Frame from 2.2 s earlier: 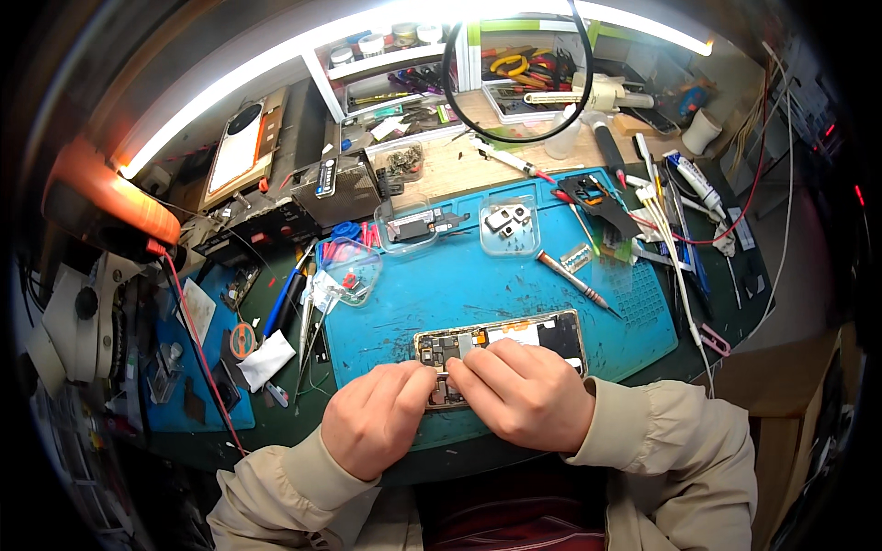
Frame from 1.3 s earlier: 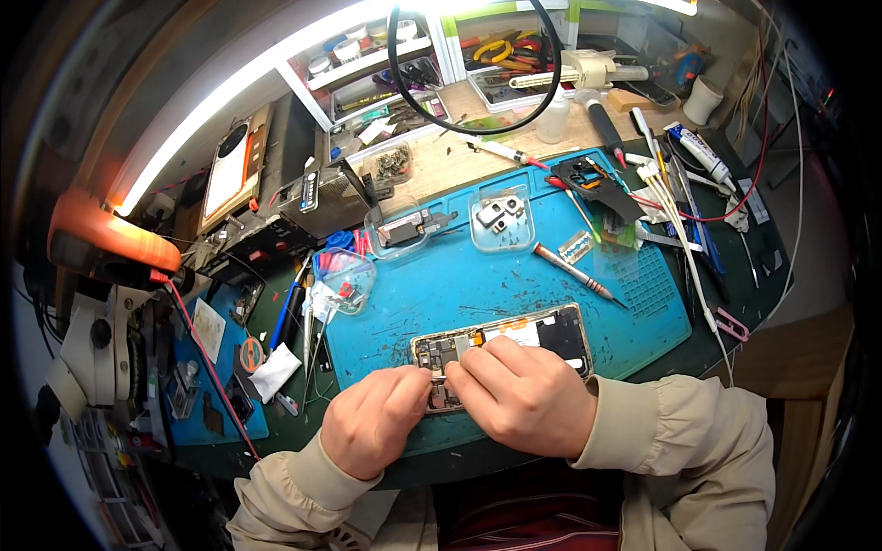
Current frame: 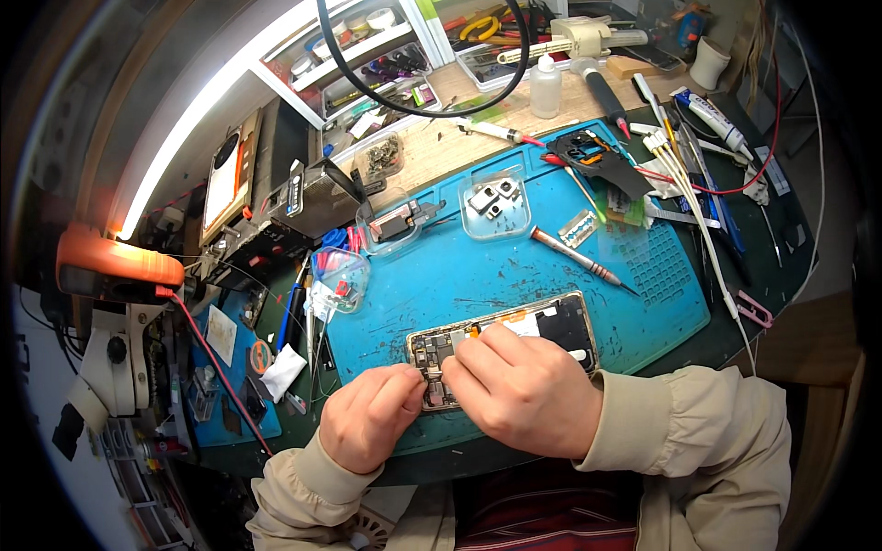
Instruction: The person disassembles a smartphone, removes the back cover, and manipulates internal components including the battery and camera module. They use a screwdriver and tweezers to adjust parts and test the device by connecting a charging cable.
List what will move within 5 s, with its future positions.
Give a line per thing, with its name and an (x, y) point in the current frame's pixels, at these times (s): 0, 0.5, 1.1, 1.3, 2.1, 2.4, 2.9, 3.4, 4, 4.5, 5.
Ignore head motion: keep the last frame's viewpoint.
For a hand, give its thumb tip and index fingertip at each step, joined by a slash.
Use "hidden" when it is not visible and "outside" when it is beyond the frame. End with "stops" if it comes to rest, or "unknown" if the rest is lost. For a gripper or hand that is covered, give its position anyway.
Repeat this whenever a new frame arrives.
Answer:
metal tweezers with yellow band: hidden hidden hidden hidden (492, 329) (491, 324) (480, 320) (480, 318) (480, 317) (479, 314) (490, 308)
left hand: (417, 386)/(413, 368) (418, 387)/(410, 370) (426, 402)/(422, 383) (428, 406)/(422, 381) (427, 400)/(423, 378) (418, 399)/(415, 396) (412, 395)/(412, 383) (413, 386)/(418, 379) stops
right hand: (468, 390)/(479, 382) (462, 386)/(474, 374) (475, 374)/(457, 354) (478, 375)/(455, 355) (475, 372)/(452, 354) (464, 373)/(467, 362) (456, 372)/(465, 364) (452, 371)/(461, 362) (454, 368)/(449, 357) (454, 364)/(454, 356) (463, 351)/(459, 341)

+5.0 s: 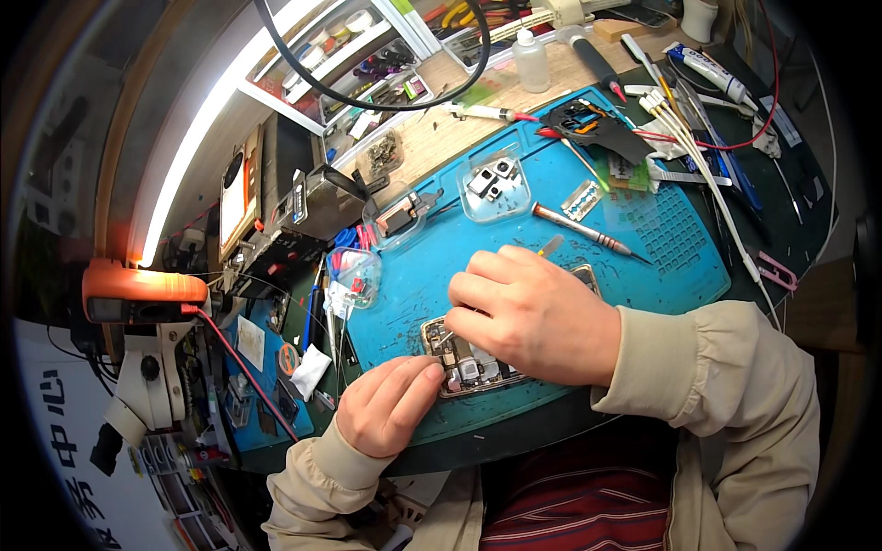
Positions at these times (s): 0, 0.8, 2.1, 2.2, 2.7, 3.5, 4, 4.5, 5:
opened smartphone: (513, 332) (515, 332) (515, 332) (515, 332) (515, 332) (500, 343) (501, 345) (500, 344) (509, 336)
metal tweezers with yellow band: (502, 291) (504, 289) (568, 349) (568, 349) (579, 353) (546, 294) (554, 324) (640, 263) (640, 263)
left hand: (432, 380)/(436, 363) (420, 367)/(413, 329) (473, 197)/(471, 139) (465, 203)/(461, 145) (469, 195)/(470, 151) (479, 391)/(457, 311) (478, 402)/(457, 319) (473, 393)/(441, 320) (480, 397)/(442, 318)
right hand: (478, 336)/(472, 326) (474, 334)/(473, 326) (522, 400)/(525, 391) (520, 400)/(523, 393) (539, 399)/(529, 388) (537, 303)/(525, 296) (551, 327)/(528, 314) (709, 150)/(712, 141) (726, 153)/(732, 154)

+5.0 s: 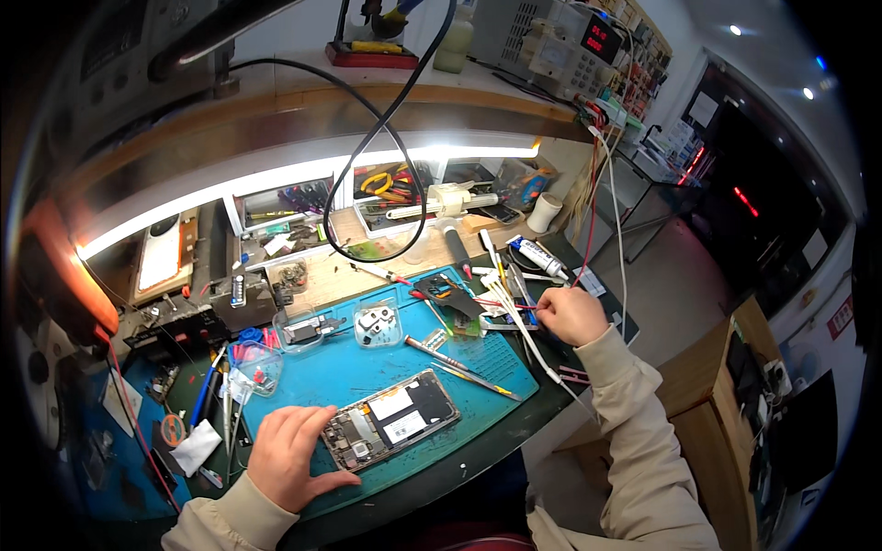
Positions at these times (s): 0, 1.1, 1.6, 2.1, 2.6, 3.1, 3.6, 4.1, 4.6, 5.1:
blue precision screwdriver: hidden (517, 249) (433, 378) (342, 425) (339, 429) stops
left hand: (356, 482)/(331, 411) (357, 464)/(325, 393) (337, 436)/(341, 411) (359, 454)/(373, 436) (357, 453)/(369, 439) (361, 454)/(369, 438) (345, 440)/(355, 422) (329, 424)/(336, 403) (312, 419)/(321, 390) (325, 424)/(335, 402)
right hand: (539, 310)/(544, 310) (505, 266)/(519, 270) (453, 344)/(448, 289) (371, 428)/(342, 396) (373, 437)/(337, 412) (375, 452)/(332, 430) (371, 437)/(332, 409) (384, 433)/(334, 402) (380, 437)/(337, 397) (378, 444)/(341, 393)

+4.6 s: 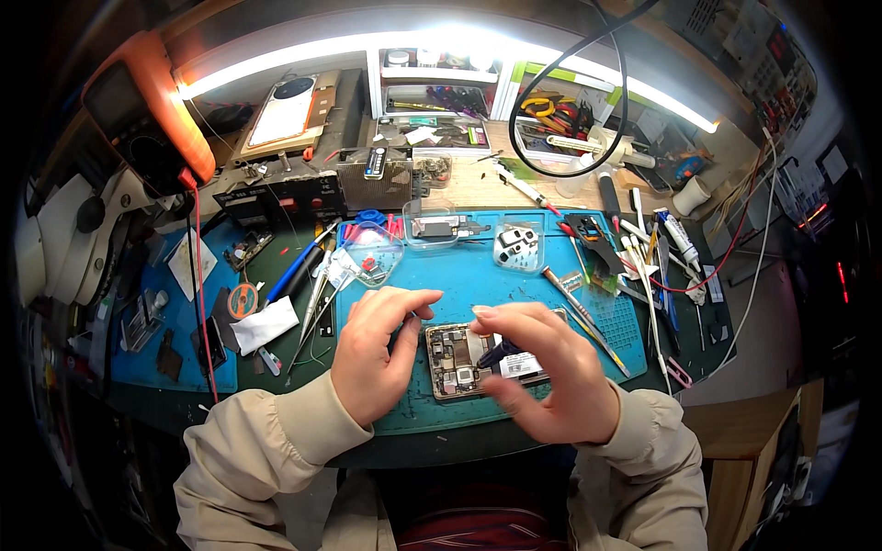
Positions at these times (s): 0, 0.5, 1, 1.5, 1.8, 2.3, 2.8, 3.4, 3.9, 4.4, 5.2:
metal tweezers with yellow band: (597, 336) (597, 336) (597, 336) (597, 336) (597, 336) hidden hidden (606, 326) (505, 314) (497, 306) (496, 303)
blue precision screwdriver: (493, 355) (495, 353) (505, 366) (665, 276) (628, 306) hidden hidden (618, 314) stops
left hand: (412, 327)/(436, 297) (424, 336)/(447, 315) (458, 385)/(464, 364) (498, 274)/(503, 267) (512, 258)/(517, 252) (397, 305)/(408, 289) (411, 340)/(425, 321) (434, 416)/(447, 351) (439, 411)/(445, 350) (441, 413)/(445, 352) (445, 396)/(438, 341)
right hand: (492, 369)/(473, 309) (485, 377)/(476, 305) (497, 380)/(494, 325) (644, 298)/(673, 246) (616, 322)/(622, 280) (572, 303)/(577, 282) (570, 296)/(566, 281) (604, 340)/(603, 323) (499, 336)/(486, 324) (488, 329)/(476, 318) (481, 331)/(472, 322)

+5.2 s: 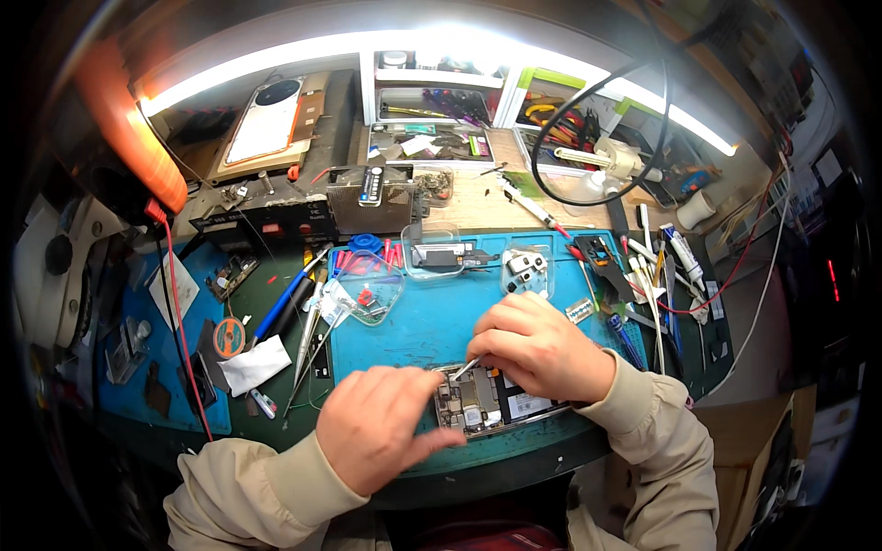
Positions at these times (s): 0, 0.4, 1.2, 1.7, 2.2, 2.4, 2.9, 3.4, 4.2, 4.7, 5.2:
metal tweezers with yellow band: (504, 337) (521, 326) (532, 349) (534, 358) (526, 359) (525, 358) (521, 358) (525, 364) (523, 399) (518, 396) (562, 368)
left hand: (450, 432)/(443, 379) (444, 376)/(465, 350) (475, 344)/(497, 319) (482, 422)/(519, 388) (485, 436)/(509, 400) (487, 438)/(508, 401) (486, 436)/(508, 403) (380, 371)/(393, 342) (415, 406)/(436, 376) (436, 429)/(442, 365) (445, 437)/(457, 358)
right hand: (486, 362)/(477, 355) (504, 349)/(497, 344) (524, 355)/(522, 347) (523, 367)/(521, 359) (521, 386)/(528, 380) (518, 393)/(521, 382) (522, 394)/(512, 361) (526, 390)/(516, 361) (513, 405)/(509, 393) (498, 406)/(493, 392) (535, 376)/(541, 365)

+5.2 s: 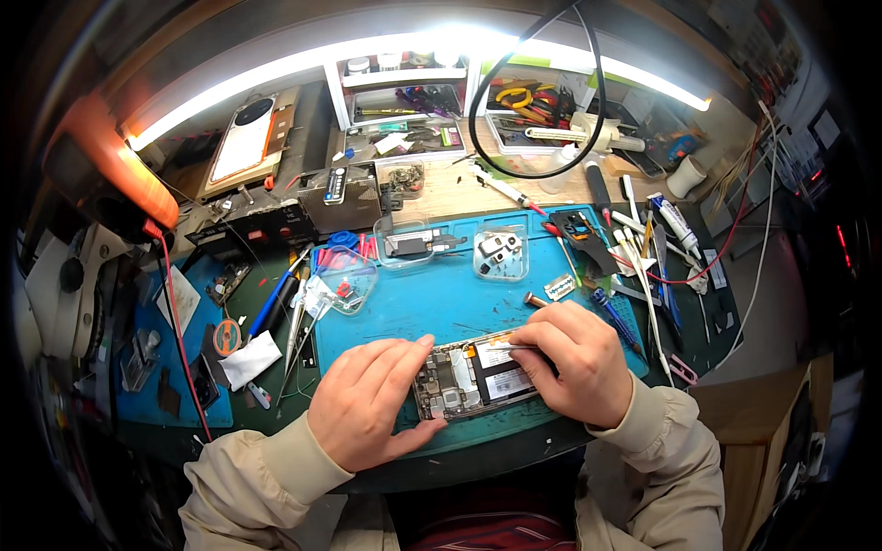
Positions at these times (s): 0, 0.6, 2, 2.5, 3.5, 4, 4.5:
metal tweezers with yellow band: (540, 347) (539, 387) (519, 391) (518, 398) (517, 351) (522, 365) (516, 355)
right hand: (517, 357)/(521, 345) (507, 385)/(490, 374) (496, 392)/(509, 390) (493, 396)/(503, 392) (498, 362)/(494, 351) (495, 377)/(480, 363) (477, 372)/(479, 358)

